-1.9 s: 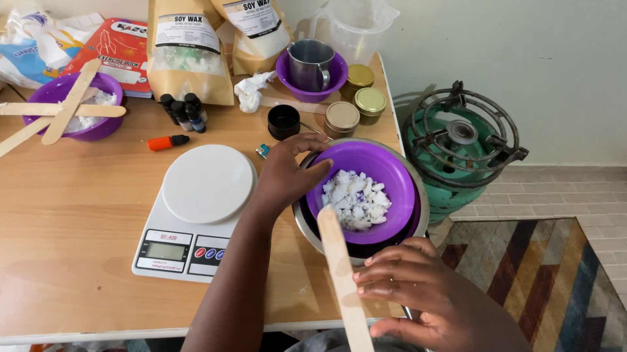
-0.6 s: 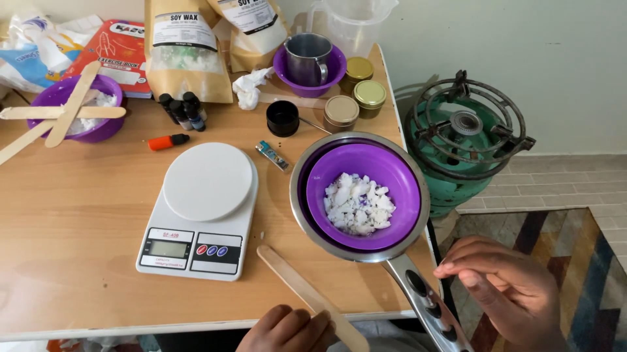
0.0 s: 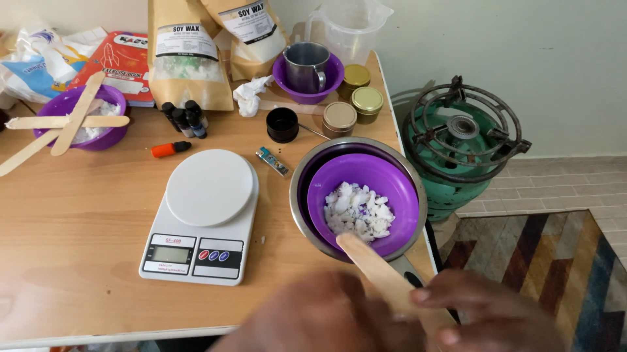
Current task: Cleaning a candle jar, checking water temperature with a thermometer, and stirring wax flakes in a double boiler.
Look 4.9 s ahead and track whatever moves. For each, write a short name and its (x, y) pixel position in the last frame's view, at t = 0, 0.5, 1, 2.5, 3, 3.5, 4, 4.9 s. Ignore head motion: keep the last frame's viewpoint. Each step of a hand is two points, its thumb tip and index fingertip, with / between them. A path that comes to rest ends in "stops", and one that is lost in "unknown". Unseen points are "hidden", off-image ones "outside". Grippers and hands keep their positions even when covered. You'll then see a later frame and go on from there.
wooden stirring stick: (397, 288) (480, 232) (435, 217) (431, 198) (459, 203) (439, 194) (450, 187) (438, 186)
right hand: outside/(437, 330) (513, 259)/(489, 236) (467, 220)/(465, 203) (453, 202)/(462, 159) (480, 216)/(549, 151) (457, 202)/(488, 147) (483, 185)/(507, 145) (469, 181)/(495, 137)

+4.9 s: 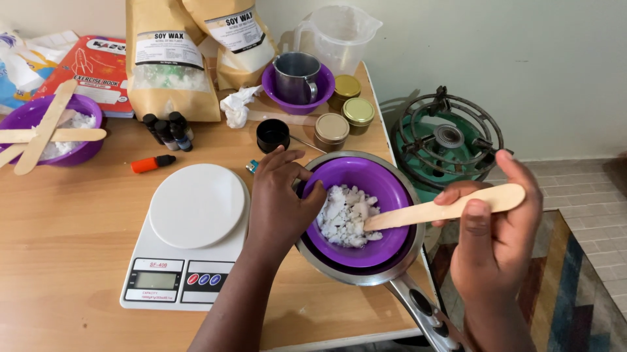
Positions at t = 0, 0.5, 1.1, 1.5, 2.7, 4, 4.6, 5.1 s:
wooden stirring stick: (444, 209) (429, 215) (437, 216) (429, 213) (432, 241) (439, 218) (453, 216) (422, 231)
purple bowl of wax flakes: (356, 211) (357, 214) (359, 216) (358, 215) (358, 218) (359, 221) (362, 223) (361, 217)
right hand: (476, 205)/(498, 159) (444, 217)/(460, 163) (470, 224)/(496, 180) (444, 222)/(459, 173) (447, 246)/(468, 208) (472, 213)/(477, 182) (498, 226)/(513, 189) (444, 247)/(464, 204)

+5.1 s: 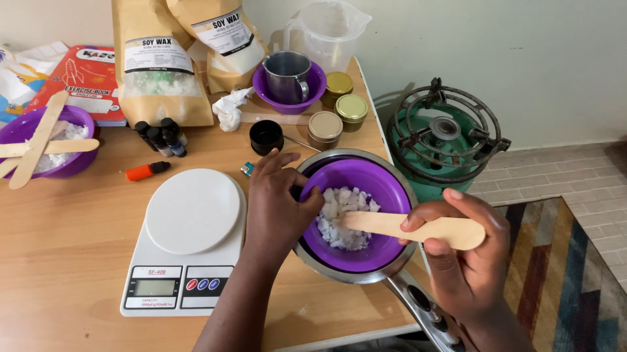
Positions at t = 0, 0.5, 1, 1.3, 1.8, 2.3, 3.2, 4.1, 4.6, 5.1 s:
wooden stirring stick: (412, 227) (428, 219) (421, 220) (417, 218) (405, 214) (429, 207) (446, 217) (439, 231) (408, 230) (457, 225)
left hand: (315, 191)/(308, 192) (315, 191)/(306, 194) (310, 189)/(300, 199) (312, 191)/(299, 199) (315, 193)/(301, 200) (310, 191)/(300, 195) (306, 190)/(297, 195) (305, 189)/(297, 195) (310, 194)/(298, 200) (310, 195)/(299, 200)
right hand: (435, 243)/(452, 198) (447, 220)/(451, 168) (452, 221)/(454, 196) (451, 223)/(457, 201) (430, 226)/(441, 192) (460, 213)/(473, 178) (472, 219)/(480, 171) (473, 222)/(485, 205) (425, 230)/(438, 212) (484, 222)/(486, 181)

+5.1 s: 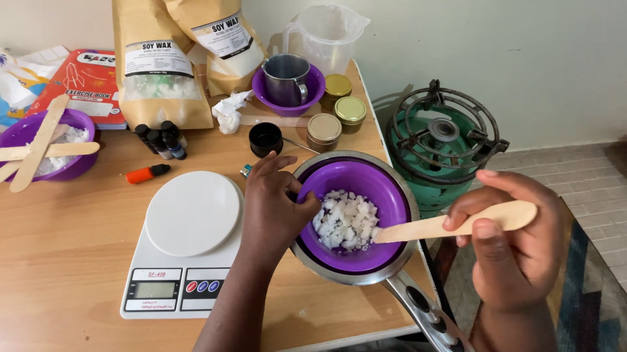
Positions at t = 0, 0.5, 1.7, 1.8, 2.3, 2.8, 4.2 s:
wooden stirring stick: (455, 225) (404, 229) (417, 193) (404, 199) (458, 228) (456, 228) (433, 213)
left hand: (309, 196)/(298, 201) (311, 196)/(299, 201) (311, 195)/(301, 200) (310, 196)/(301, 199) (308, 194)/(300, 193) (307, 198)/(320, 169) (307, 197)/(319, 171)
right hand: (481, 221)/(483, 181) (423, 232)/(428, 210) (452, 197)/(457, 184) (437, 201)/(441, 186) (487, 235)/(505, 192) (483, 243)/(502, 193) (463, 216)/(456, 171)

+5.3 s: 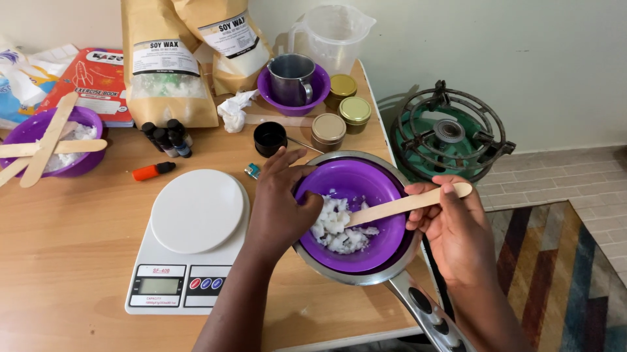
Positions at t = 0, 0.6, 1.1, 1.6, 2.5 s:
wooden stirring stick: (409, 203) (431, 199) (430, 205) (425, 219) (382, 239)
right hand: (451, 188)/(439, 180) (478, 186)/(470, 190) (468, 211)/(470, 197) (461, 231)/(460, 205) (407, 253)/(395, 215)

